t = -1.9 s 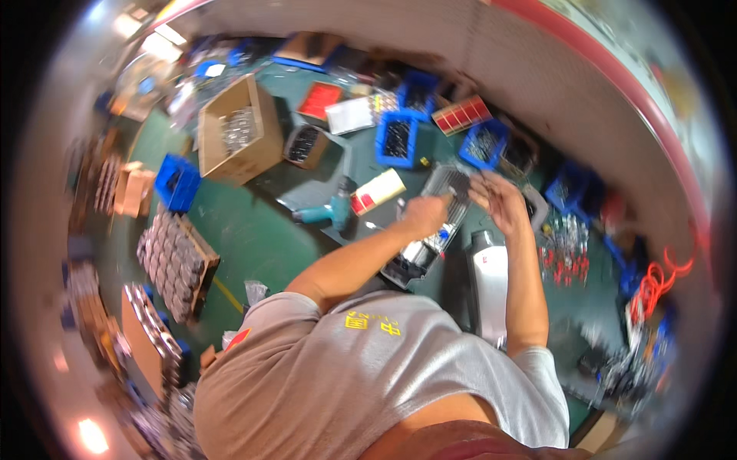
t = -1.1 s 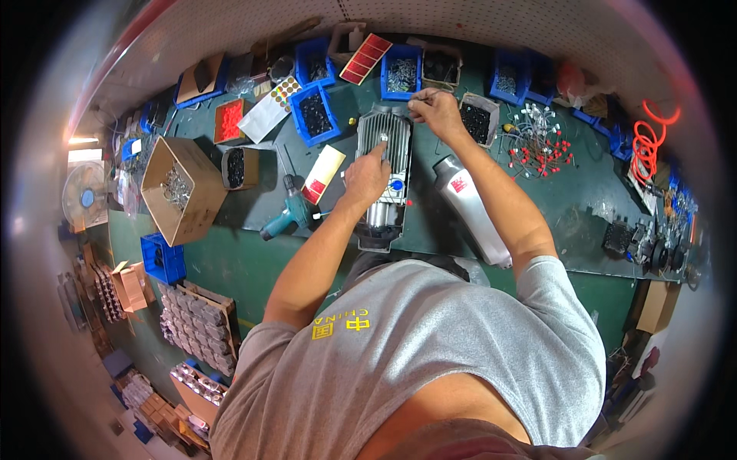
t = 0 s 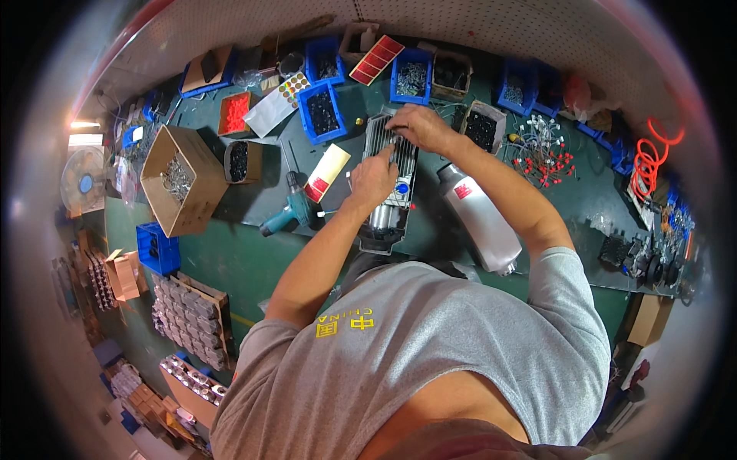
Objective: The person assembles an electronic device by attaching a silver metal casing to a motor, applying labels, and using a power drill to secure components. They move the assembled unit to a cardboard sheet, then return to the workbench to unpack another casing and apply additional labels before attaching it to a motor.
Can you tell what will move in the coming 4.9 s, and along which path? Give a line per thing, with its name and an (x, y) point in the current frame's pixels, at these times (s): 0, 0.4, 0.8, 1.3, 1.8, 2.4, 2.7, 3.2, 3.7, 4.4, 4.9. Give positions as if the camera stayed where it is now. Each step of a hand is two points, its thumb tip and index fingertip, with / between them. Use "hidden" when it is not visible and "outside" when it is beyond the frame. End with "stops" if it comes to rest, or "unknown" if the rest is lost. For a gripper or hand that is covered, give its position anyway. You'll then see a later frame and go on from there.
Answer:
blue and yellow wires with white connector: (368, 207) (368, 207) (370, 209) (367, 209) (362, 209) (378, 191) (381, 193) (380, 199) (371, 200) (359, 198) (350, 209)
thin cable tie: (391, 129) (391, 139) hidden hidden hidden (392, 176) (392, 174) (392, 177) (391, 179) (396, 182) hidden
left hand: (393, 166)/(390, 148) (401, 173)/(393, 150) (398, 181)/(386, 174) (398, 181)/(387, 174) (399, 181)/(387, 175) (391, 188)/(387, 178) (384, 188)/(386, 176) (381, 187)/(386, 177) (377, 192)/(379, 183) (378, 200)/(381, 189) (320, 204)/(320, 198)
right hand: (399, 132)/(391, 127) (400, 142)/(392, 137) (402, 140)/(391, 134) (400, 142)/(392, 135) (398, 143)/(394, 136) (400, 179)/(400, 169) (397, 184)/(399, 170) (395, 180)/(398, 174) (398, 180)/(410, 174) (402, 182)/(405, 177) (408, 183)/(412, 179)

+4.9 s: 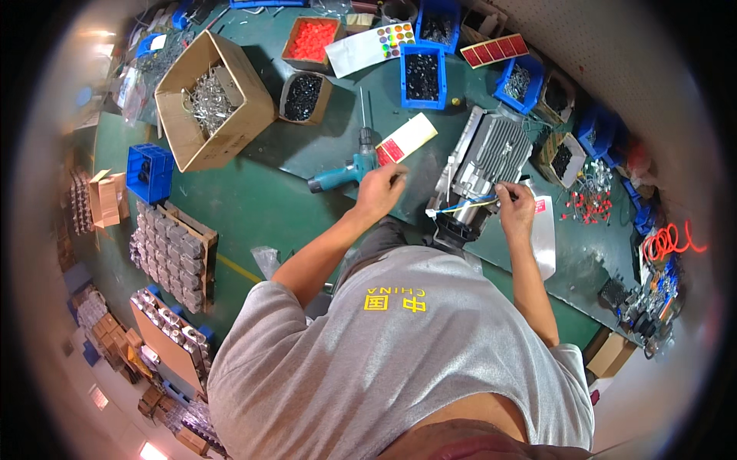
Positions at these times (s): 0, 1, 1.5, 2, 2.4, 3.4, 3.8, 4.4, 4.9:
cardboard box of metal parts: (214, 100) (214, 100) (214, 100) (214, 100) (214, 100) (218, 93) (220, 93) (210, 140) (213, 161)
blue and yellow wires with white connector: (464, 206) (452, 199) (453, 195) (463, 191) (497, 206) hidden hidden (508, 212) (500, 215)
left hand: (403, 178)/(403, 171) (398, 166)/(392, 171) (375, 212)/(364, 214) (329, 202)/(325, 204) (263, 154)/(267, 161) (225, 137)/(230, 138) (225, 136)/(233, 138) (213, 198)/(220, 196) (213, 220)/(219, 220)
right hand: (499, 188)/(502, 185) (492, 184)/(494, 185) (493, 181)/(495, 179) (497, 177)/(500, 177) (516, 189)/(515, 191) (526, 189)/(528, 193) (528, 190)/(529, 191) (526, 192)/(527, 193) (520, 195)/(521, 198)

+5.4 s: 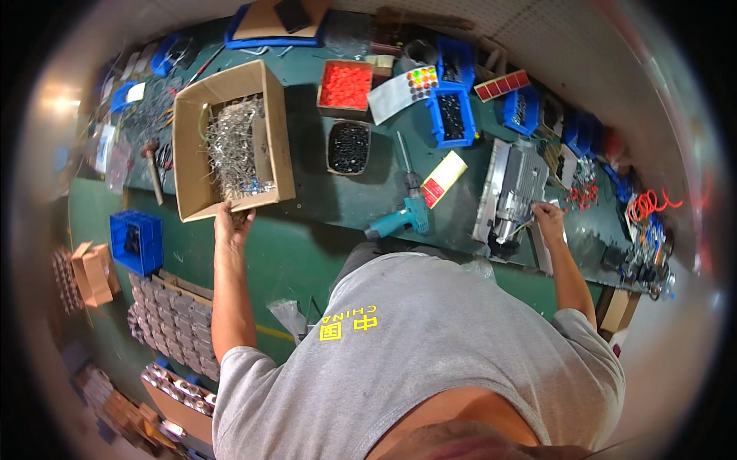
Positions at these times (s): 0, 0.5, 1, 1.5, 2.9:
blue and yellow wires with white connector: (522, 225) (511, 230) (497, 231) (493, 223) (503, 222)
teal cordless drill: (410, 215) (410, 215) (410, 215) (410, 215) (381, 214)
left hand: (227, 199)/(238, 198) (388, 137)/(381, 118) (429, 153)/(421, 135) (434, 192)/(430, 175) (396, 211)/(376, 189)

